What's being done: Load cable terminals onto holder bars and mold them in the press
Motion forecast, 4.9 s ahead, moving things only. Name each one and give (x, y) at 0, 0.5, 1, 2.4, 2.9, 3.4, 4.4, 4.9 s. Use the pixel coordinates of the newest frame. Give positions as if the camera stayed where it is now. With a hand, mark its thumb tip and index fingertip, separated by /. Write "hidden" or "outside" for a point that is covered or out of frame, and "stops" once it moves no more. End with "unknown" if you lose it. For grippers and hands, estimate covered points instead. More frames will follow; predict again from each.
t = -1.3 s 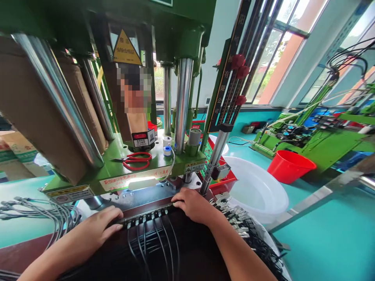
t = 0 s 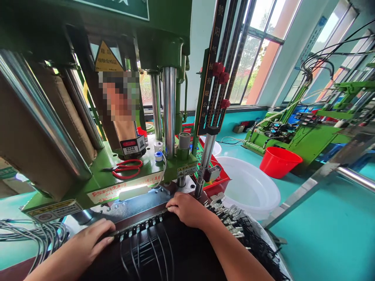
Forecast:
metal holder bar loaded with black cables: (141, 226) (140, 230) (139, 231) (141, 236) stops
flat metal holder bar: hidden hidden hidden hidden (139, 178) (137, 183) (142, 197) (150, 203)
left hand: (114, 237)/(115, 237) (111, 240)/(115, 240) (111, 241)/(115, 241) (112, 221)/(116, 222) (119, 178)/(117, 181) unknown
right hand: (170, 208)/(166, 208) (170, 210)/(165, 212) (170, 210)/(166, 213) (169, 205)/(165, 205) (156, 170)/(157, 167) (161, 186)/(160, 182) (151, 197)/(156, 201) unknown

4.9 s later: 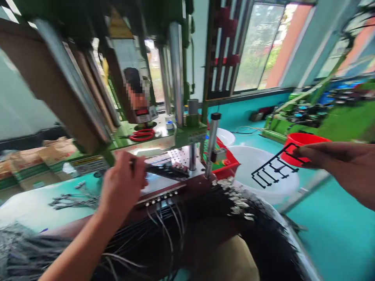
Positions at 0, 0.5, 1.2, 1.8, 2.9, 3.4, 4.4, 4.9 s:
flat metal holder bar: (164, 171) (186, 182) (216, 199) (216, 196) (230, 209) (248, 220) (258, 239) (281, 260)
strip of black molded plastic pieces: (170, 168) (192, 175) (225, 186) (235, 186) (252, 193) (274, 201) (277, 215) (332, 218)

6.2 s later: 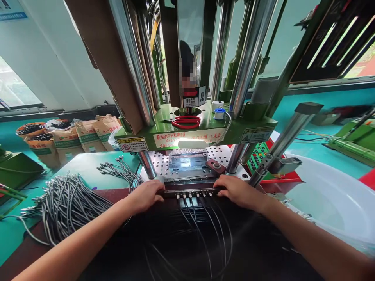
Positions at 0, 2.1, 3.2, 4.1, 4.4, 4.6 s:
metal holder bar loaded with black cables: (193, 194) hidden (189, 154) (192, 155) stops

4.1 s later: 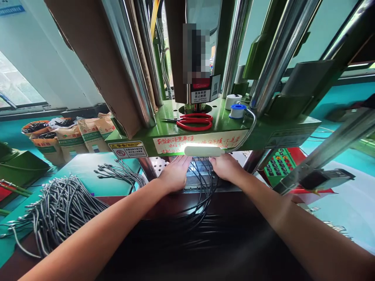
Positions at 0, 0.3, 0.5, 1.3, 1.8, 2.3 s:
left hand: (184, 174)/(191, 157) (184, 174)/(190, 158) (188, 176)/(197, 159) (192, 172)/(202, 158) (190, 173)/(202, 159) (184, 179)/(191, 159)
right hand: (211, 158)/(210, 160) (206, 158)/(206, 160) (205, 159)/(204, 159) (210, 158)/(210, 159) (211, 160)/(205, 156) (195, 165)/(197, 158)

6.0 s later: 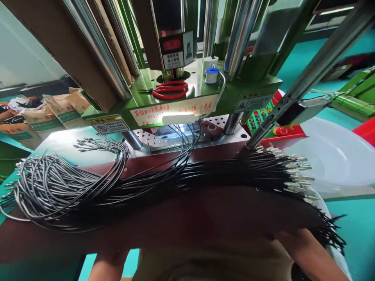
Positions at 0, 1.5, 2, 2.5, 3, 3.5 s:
flat metal holder bar: (178, 148) hidden hidden (170, 167) (173, 165) (169, 168)
right hand: (264, 224)/(263, 227) (171, 151)/(170, 146) (193, 190)/(185, 159) (185, 184)/(180, 169) (181, 173)/(179, 165) (174, 171)/(173, 171)

